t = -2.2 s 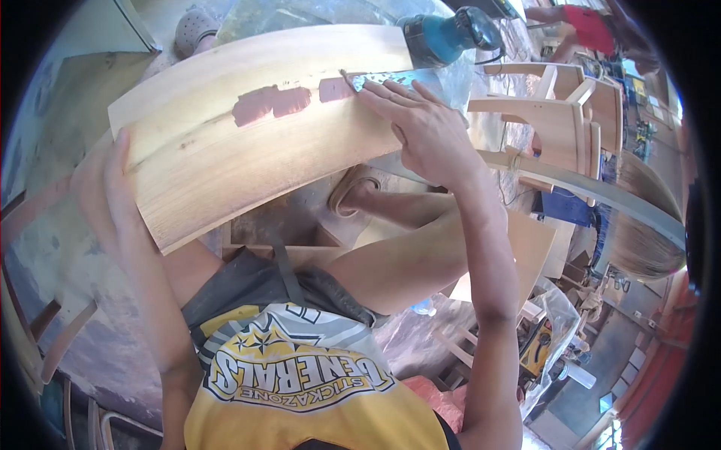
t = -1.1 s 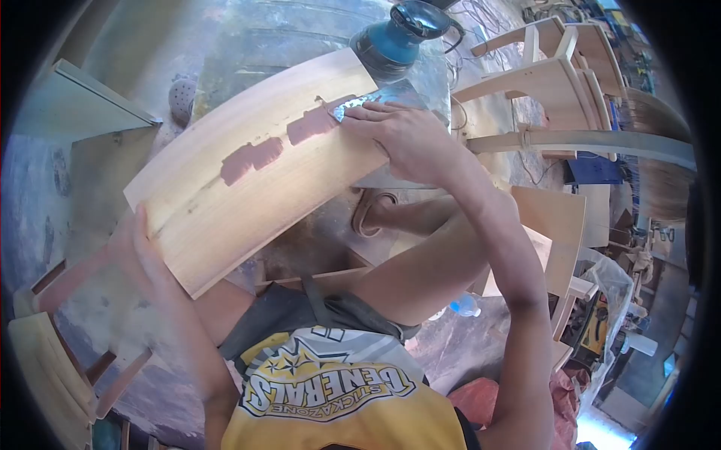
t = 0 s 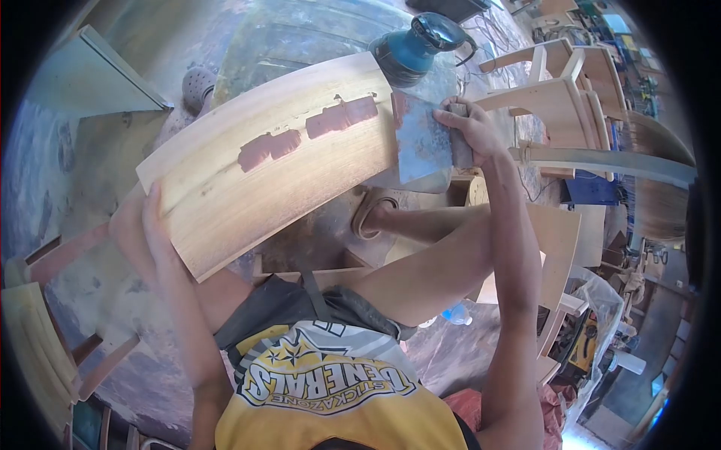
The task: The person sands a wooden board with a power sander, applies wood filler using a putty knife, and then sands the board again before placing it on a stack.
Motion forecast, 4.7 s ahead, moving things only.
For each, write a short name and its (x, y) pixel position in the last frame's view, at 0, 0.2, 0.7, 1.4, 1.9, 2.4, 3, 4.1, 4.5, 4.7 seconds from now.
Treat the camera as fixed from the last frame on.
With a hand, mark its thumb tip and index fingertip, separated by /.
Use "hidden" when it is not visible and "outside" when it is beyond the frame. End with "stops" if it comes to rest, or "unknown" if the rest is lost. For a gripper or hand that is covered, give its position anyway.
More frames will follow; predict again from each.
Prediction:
curved wooden board with filler patches: (270, 160) (270, 160) (269, 166) (274, 176) (278, 175) (279, 171) (278, 176) (284, 156) (278, 166) (262, 163)
wide metal putty scraper: (428, 137) (422, 128) (404, 122) (330, 149) (320, 207) (405, 146) (354, 163) (239, 267) (478, 283) (518, 255)
left hand: (154, 182)/(175, 173) (152, 184)/(162, 178) (153, 184)/(169, 176) (155, 188)/(170, 183) (163, 194)/(174, 183) (162, 195)/(174, 186) (161, 197)/(175, 188) (148, 207)/(170, 187) (179, 208)/(184, 198) (161, 226)/(179, 204)
right hand: (435, 106)/(439, 103) (425, 100)/(430, 97) (401, 93)/(405, 87) (322, 114)/(329, 106) (327, 173)/(333, 163) (411, 119)/(412, 110) (358, 132)/(358, 122) (241, 237)/(238, 221) (504, 252)/(499, 221) (538, 240)/(535, 216)

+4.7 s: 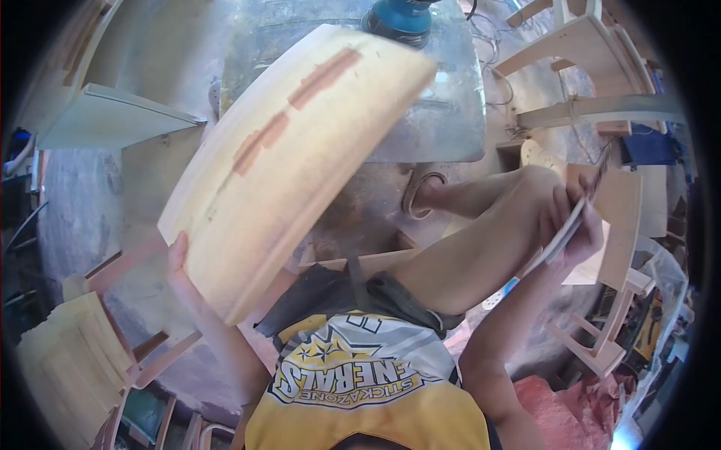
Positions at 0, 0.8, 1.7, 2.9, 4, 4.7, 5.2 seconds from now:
curved wooden board with filler patches: (287, 157) (214, 139) (292, 156) (300, 155) (309, 117) stops
wide metal putty scraper: (566, 227) (550, 202) (525, 180) (516, 177) (497, 165) (515, 170) (499, 162)
left hand: (185, 232)/(203, 210) (160, 228)/(141, 206) (249, 279)/(233, 256) (314, 240)/(333, 210) (275, 33)/(247, 22) (401, 309)/(415, 263) (346, 69)/(334, 33)
right hand: (588, 207)/(581, 177) (567, 198)/(562, 142) (556, 179)/(548, 139) (552, 180)/(547, 139) (544, 162)/(526, 126) (554, 177)/(540, 137) (541, 165)/(522, 123)

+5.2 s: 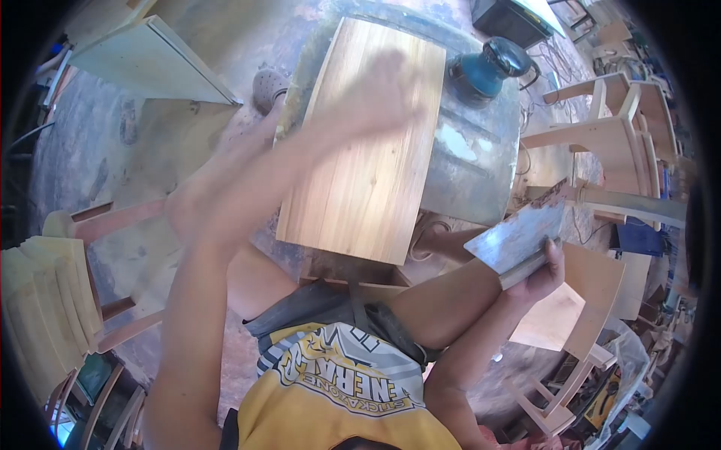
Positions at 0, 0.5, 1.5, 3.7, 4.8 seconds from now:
curved wooden board with filler patches: (363, 144) (363, 144) (363, 144) (15, 193) (129, 157)
wide metal putty scraper: (518, 236) (553, 249) (471, 380) hidden hidden
left hand: (418, 115)/(418, 77) (279, 225)/(256, 193) (337, 264)/(342, 258) (164, 194)/(249, 189) (194, 402)/(197, 294)
right hand: (551, 248)/(545, 210) (564, 253)/(560, 229) (483, 389)/(487, 378) (497, 282)/(531, 244) (376, 229)/(322, 145)

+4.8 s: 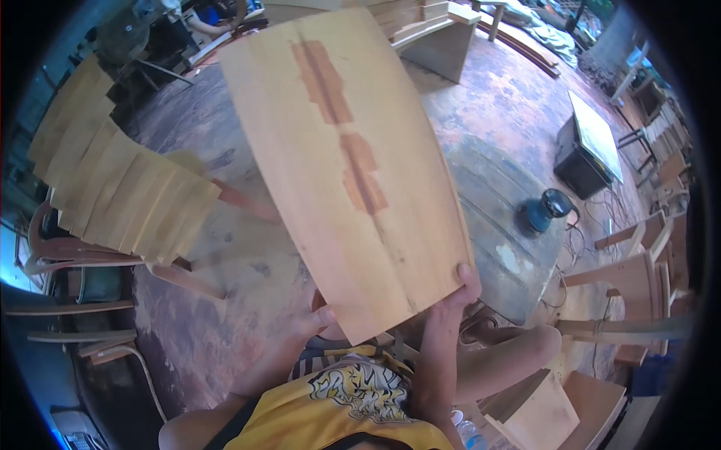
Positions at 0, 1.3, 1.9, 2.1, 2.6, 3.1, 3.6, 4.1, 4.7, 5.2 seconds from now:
curved wooden board with filler patches: (355, 174) (378, 166) (389, 172) (391, 171) (394, 174) (394, 174) (400, 175) (406, 182) (406, 193) (404, 210)
left hand: (323, 309)/(348, 264) (349, 196)/(367, 155) (351, 196)/(374, 159) (354, 196)/(377, 162) (357, 196)/(378, 161) (355, 118)/(368, 73) (353, 125)/(383, 104) (352, 129)/(388, 110) (352, 131)/(384, 119) (403, 108)/(389, 51)
right hand: (460, 266)/(443, 225) (467, 267)/(451, 220) (471, 274)/(454, 225) (474, 275)/(456, 225) (474, 278)/(458, 228) (480, 280)/(464, 228) (486, 286)/(469, 233) (490, 289)/(470, 237) (490, 294)/(471, 240) (490, 295)/(472, 242)

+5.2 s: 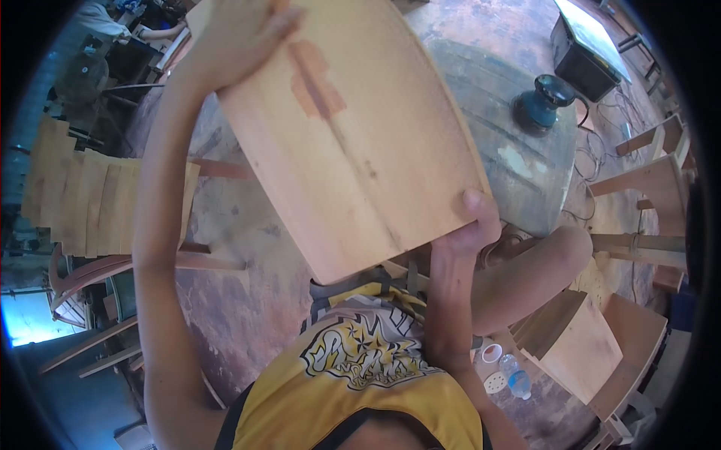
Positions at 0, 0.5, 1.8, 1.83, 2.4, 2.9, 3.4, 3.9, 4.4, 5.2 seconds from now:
curved wooden board with filler patches: (344, 118) (392, 120) (414, 63) (414, 65) (418, 77) (300, 115) outside outside outside outside
left hand: (295, 17)/outside (365, 370)/(414, 343) outside outside unknown
right hand: (472, 194)/(441, 136) (488, 192)/(468, 147) (565, 249)/(538, 172) (566, 250)/(539, 173) (574, 260)/(551, 178) (527, 187)/(486, 125) (442, 262)/(414, 210) (454, 256)/(445, 234) (468, 243)/(468, 231) (468, 221)/(481, 201)

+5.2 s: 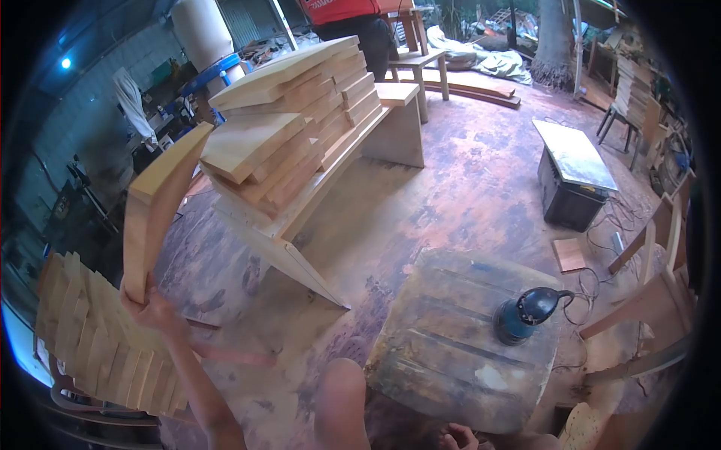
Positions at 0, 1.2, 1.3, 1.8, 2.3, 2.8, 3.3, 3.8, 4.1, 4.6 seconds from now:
curved wooden board with filler patches: (158, 202) (227, 155) (254, 163) hidden hidden hidden hidden hidden hidden hidden
plain wooden board: hidden hidden hidden hidden hidden hidden hidden (385, 430) (400, 408) (423, 416)
teal power sander: (524, 316) (524, 316) (524, 316) (524, 316) (524, 316) (524, 316) (524, 316) (524, 316) (517, 318) (498, 347)
left hand: (147, 274)/(129, 271) (247, 179)/(241, 162) (241, 179)/(236, 162) outside/(507, 442) outside outside outside outside/(358, 444) (348, 437)/(351, 423) (396, 440)/(392, 421)
right hand: (433, 448)/(448, 429) outside/(443, 444) outside unknown

